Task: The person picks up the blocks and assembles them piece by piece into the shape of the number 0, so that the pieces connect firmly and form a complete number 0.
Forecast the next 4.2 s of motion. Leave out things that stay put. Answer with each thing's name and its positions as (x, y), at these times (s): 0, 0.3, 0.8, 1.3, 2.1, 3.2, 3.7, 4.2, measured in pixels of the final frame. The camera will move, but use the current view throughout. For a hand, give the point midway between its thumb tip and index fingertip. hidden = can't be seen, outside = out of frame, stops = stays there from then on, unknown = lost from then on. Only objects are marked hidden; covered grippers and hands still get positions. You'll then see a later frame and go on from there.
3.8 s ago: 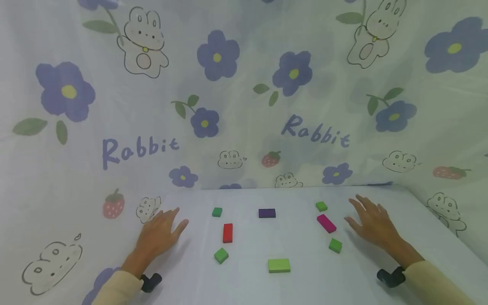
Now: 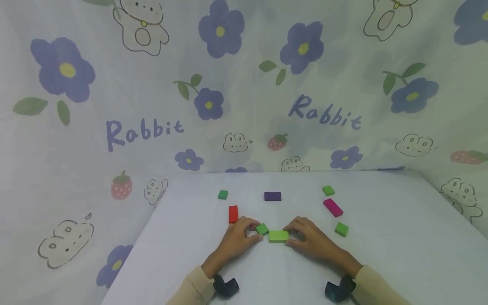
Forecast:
small green square block: (342, 229) (342, 229) (342, 229) (342, 229) (341, 225) (296, 225) stops
right hand: (277, 239) (277, 239) (279, 230) (332, 214) (335, 228) (291, 228) stops

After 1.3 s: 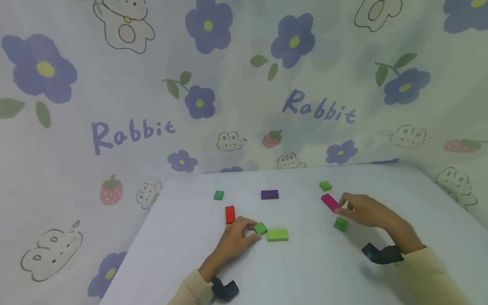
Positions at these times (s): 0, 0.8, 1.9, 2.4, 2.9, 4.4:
small green square block: (341, 224) (339, 220) (294, 222) stops
right hand: (329, 210) (333, 224) (289, 226) stops

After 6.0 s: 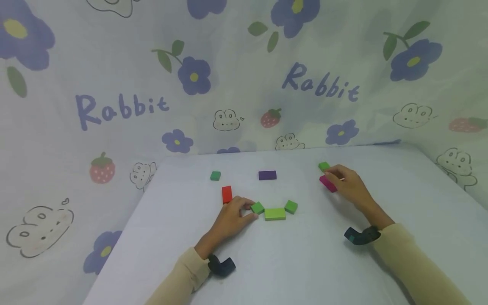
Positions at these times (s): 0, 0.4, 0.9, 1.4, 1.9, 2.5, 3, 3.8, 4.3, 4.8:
magenta rectangular block: (329, 183) (329, 184) (328, 183) (328, 183) (327, 186) (318, 182) (299, 184) (292, 191) stops
right hand: (319, 173) (324, 180) (322, 182) (323, 187) (321, 184) (312, 179) (292, 179) (285, 186) stops

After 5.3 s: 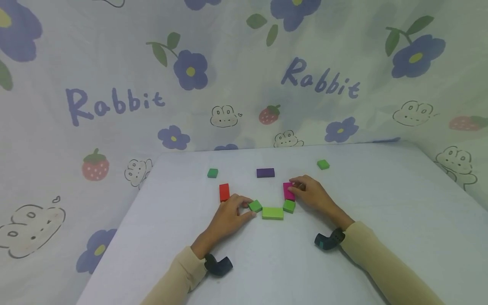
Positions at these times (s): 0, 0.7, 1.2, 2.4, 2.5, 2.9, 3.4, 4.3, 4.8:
left hand: (245, 210) (245, 210) (245, 210) (248, 207) (248, 207) (248, 208) (245, 203) (215, 190) (217, 192)

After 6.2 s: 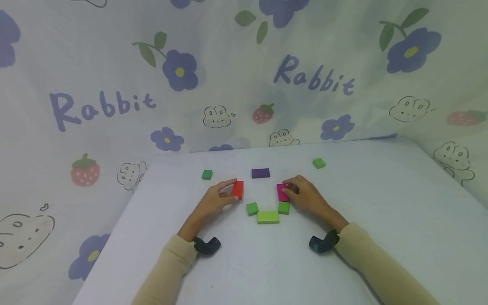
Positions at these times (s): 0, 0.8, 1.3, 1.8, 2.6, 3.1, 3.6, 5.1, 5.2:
red rectangular block: (238, 191) (250, 192) stops
left hand: (230, 190) (240, 192) (240, 192) (240, 192) (241, 193) (241, 193) (242, 194) (238, 208) (238, 208)
right hand: (276, 188) (275, 188) (276, 188) (276, 188) (275, 188) (275, 188) (275, 188) (282, 206) (282, 206)

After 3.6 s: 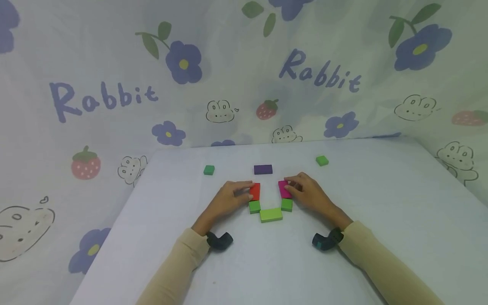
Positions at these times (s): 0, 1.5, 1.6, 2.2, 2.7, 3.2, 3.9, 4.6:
left hand: (245, 191) (241, 205) (241, 204) (241, 204) (258, 214) (262, 218) (262, 215) (243, 208)
right hand: (278, 185) (286, 204) stops

